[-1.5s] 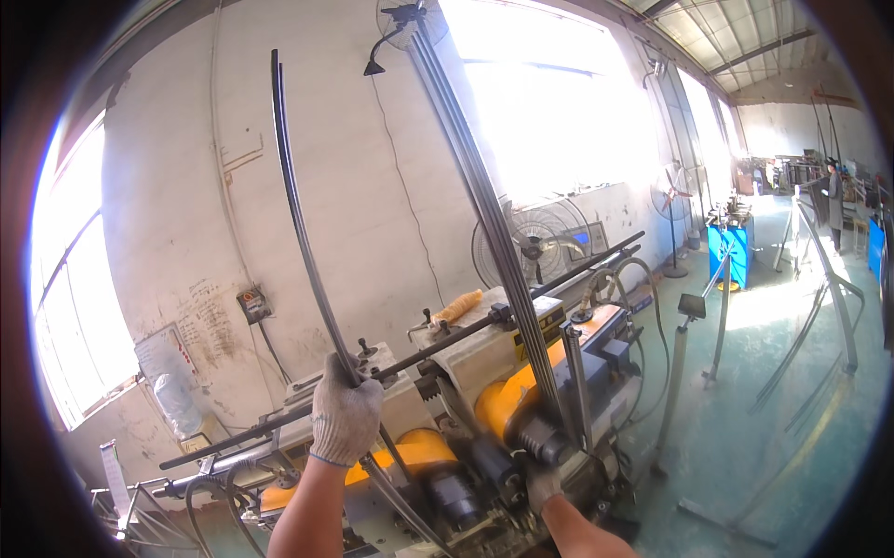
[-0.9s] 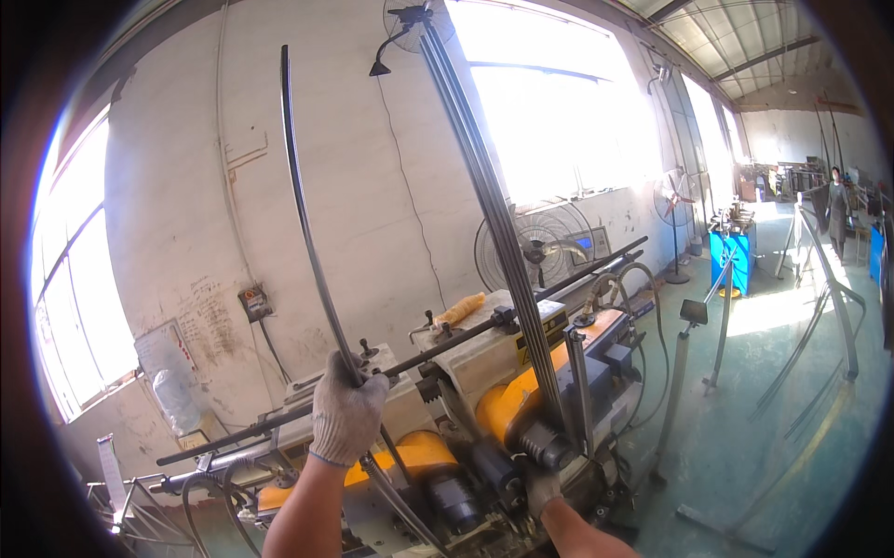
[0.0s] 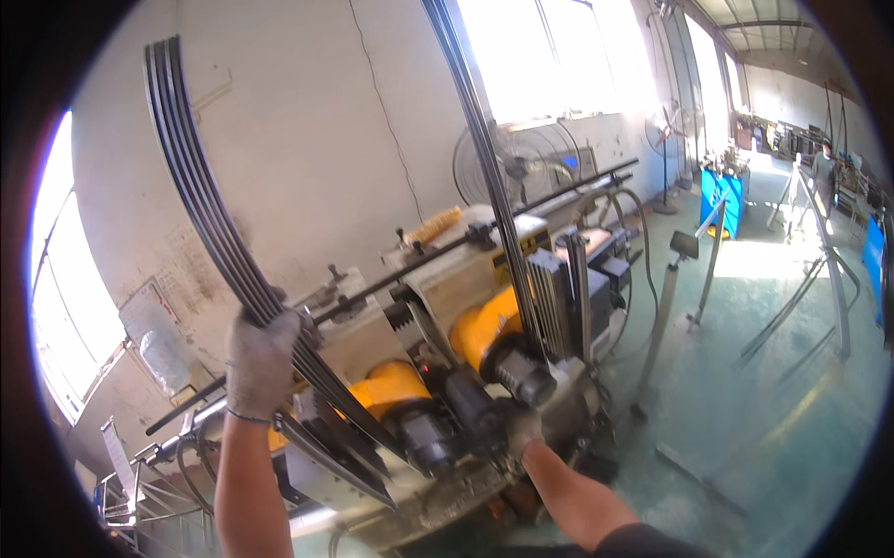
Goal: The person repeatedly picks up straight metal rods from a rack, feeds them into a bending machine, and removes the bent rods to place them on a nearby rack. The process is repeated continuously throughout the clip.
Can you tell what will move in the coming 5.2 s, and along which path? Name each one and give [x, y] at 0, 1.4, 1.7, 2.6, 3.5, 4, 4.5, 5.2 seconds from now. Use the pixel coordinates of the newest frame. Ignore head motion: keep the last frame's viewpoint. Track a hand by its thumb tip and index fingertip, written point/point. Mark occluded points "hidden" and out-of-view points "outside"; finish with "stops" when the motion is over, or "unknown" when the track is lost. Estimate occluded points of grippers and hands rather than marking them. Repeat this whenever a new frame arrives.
bundle of dark metal rods: [349, 407] [734, 474] [848, 425] hidden hidden hidden hidden hidden
left hand: [289, 315]/[283, 300] [333, 556]/[314, 533] outside outside unknown
right hand: [498, 407]/[492, 410] [688, 462]/[680, 471] [833, 396]/[830, 401] [820, 343]/[821, 330] outside outside unknown

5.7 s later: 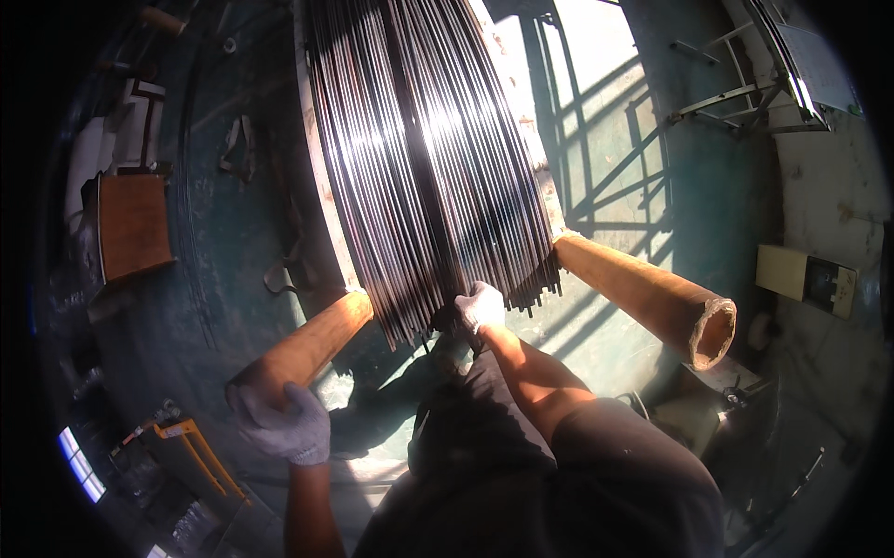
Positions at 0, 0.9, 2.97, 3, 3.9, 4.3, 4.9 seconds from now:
bundle of dark metal rods: [422, 153] [503, 273] outside outside outside stops
left hand: [283, 382]/[241, 386] [474, 408]/[469, 389] [687, 555]/[694, 553] [686, 555]/[694, 554] [699, 538]/[699, 537] [689, 536]/[692, 534] [681, 548]/[686, 544]
right hand: [458, 299]/[471, 296] [536, 458]/[545, 460] outside outside outside outside outside

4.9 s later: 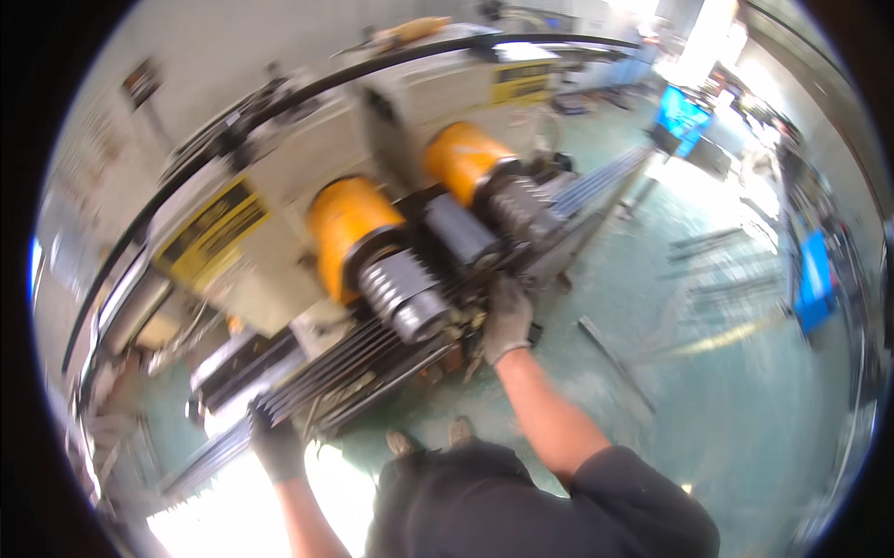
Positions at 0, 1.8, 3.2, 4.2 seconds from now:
bundle of dark metal rods: [370, 346] [407, 379] [369, 324] [323, 293]
left hand: [270, 406]/[263, 394] [271, 474]/[261, 469] [251, 441]/[249, 436] [166, 183]/[144, 157]
right hand: [494, 291]/[492, 276] [459, 387]/[466, 384] [505, 246]/[488, 247] [472, 230]/[469, 226]

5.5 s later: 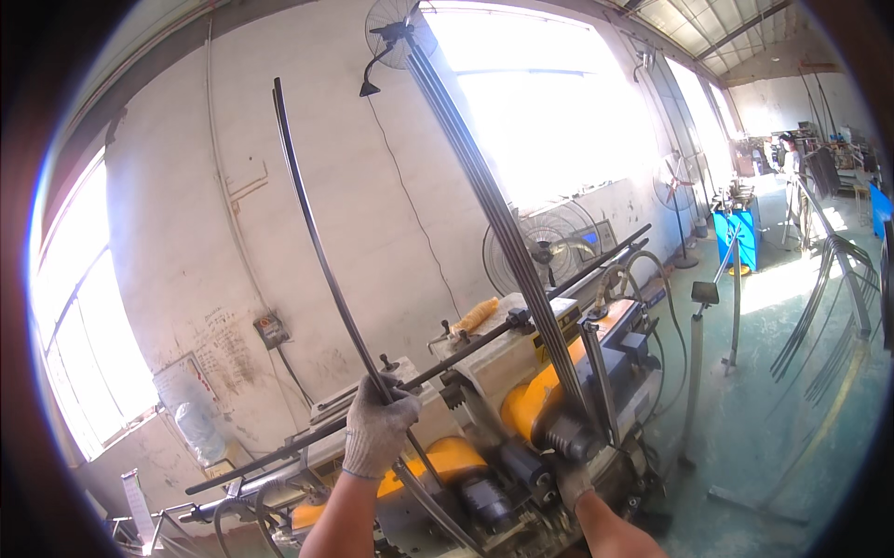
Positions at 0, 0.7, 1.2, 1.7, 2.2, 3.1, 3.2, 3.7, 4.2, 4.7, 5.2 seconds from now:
bundle of dark metal rods: [413, 444] [399, 444] [413, 475] [517, 496] [517, 502] hidden hidden [847, 329] hidden hidden hidden
left hand: [415, 399]/[399, 386] [376, 368]/[361, 357] [365, 389]/[357, 376] [358, 388]/[348, 376] [360, 388]/[340, 381] outside outside outside unknown
right hand: [548, 457]/[547, 454] [546, 458]/[544, 457] [546, 476]/[545, 475] [547, 472]/[546, 468] [544, 470]/[545, 466] [870, 364]/[871, 367] [875, 336]/[876, 337] [853, 275]/[858, 275] outside outside unknown

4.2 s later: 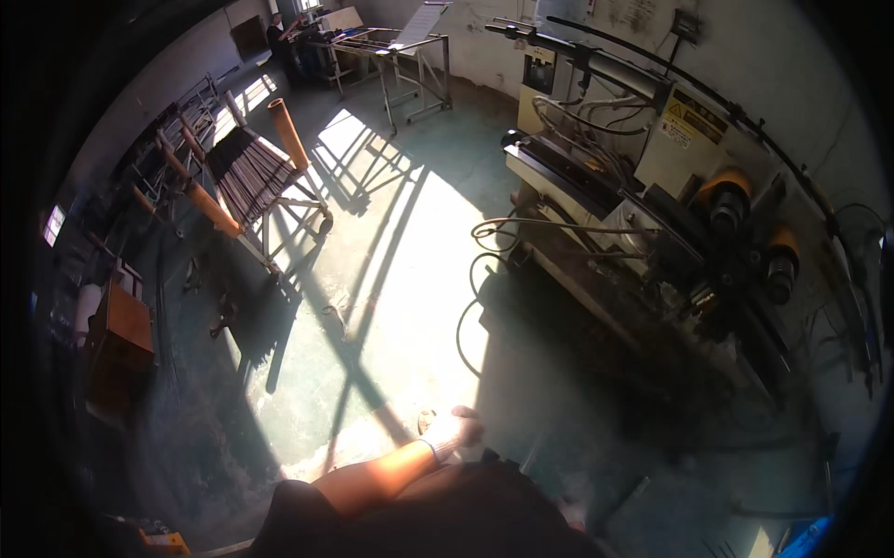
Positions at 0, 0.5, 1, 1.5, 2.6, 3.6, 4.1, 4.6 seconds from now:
bundle of dark metal rods: hidden hidden hidden hidden [254, 185] [250, 171] [267, 187] [275, 204]
left hand: [477, 428]/[477, 423] [302, 331]/[306, 331] [216, 221]/[216, 220] [191, 183]/[187, 184] [193, 174]/[188, 178] [195, 174]/[191, 175] [256, 193]/[258, 196] [262, 165]/[261, 167]
right hand: [557, 489]/[563, 490] [529, 398]/[543, 398] [374, 237]/[385, 238] [277, 206]/[291, 201] [267, 209]/[274, 207] [264, 191]/[274, 193] [287, 218]/[302, 222] [309, 261]/[309, 258]

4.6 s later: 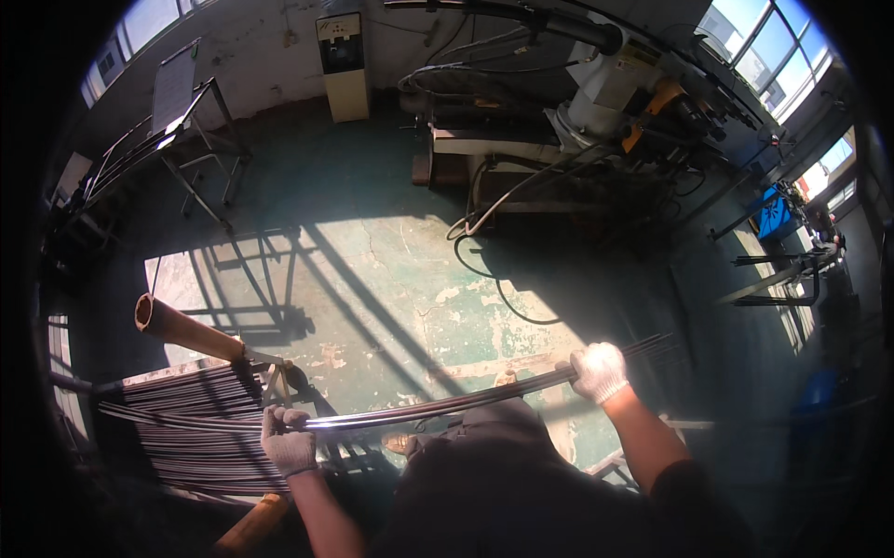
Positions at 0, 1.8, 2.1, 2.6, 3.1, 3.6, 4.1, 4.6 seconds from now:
bundle of dark metal rods: [426, 409] [659, 127] [653, 130] [649, 130] [648, 130] [647, 130] [649, 127] [609, 136]
left hand: [264, 409]/[268, 413] [576, 105]/[572, 102] [570, 103]/[572, 107] [590, 101]/[583, 101] [596, 103]/[596, 105] [592, 117]/[583, 108] [610, 112]/[604, 107] [477, 94]/[478, 94]
right hand: [577, 371]/[582, 367] [699, 141]/[694, 136] [693, 139]/[685, 137] [683, 139]/[679, 138] [687, 139]/[680, 138] [689, 139]/[679, 143] [686, 173]/[683, 172] [644, 256]/[644, 256]

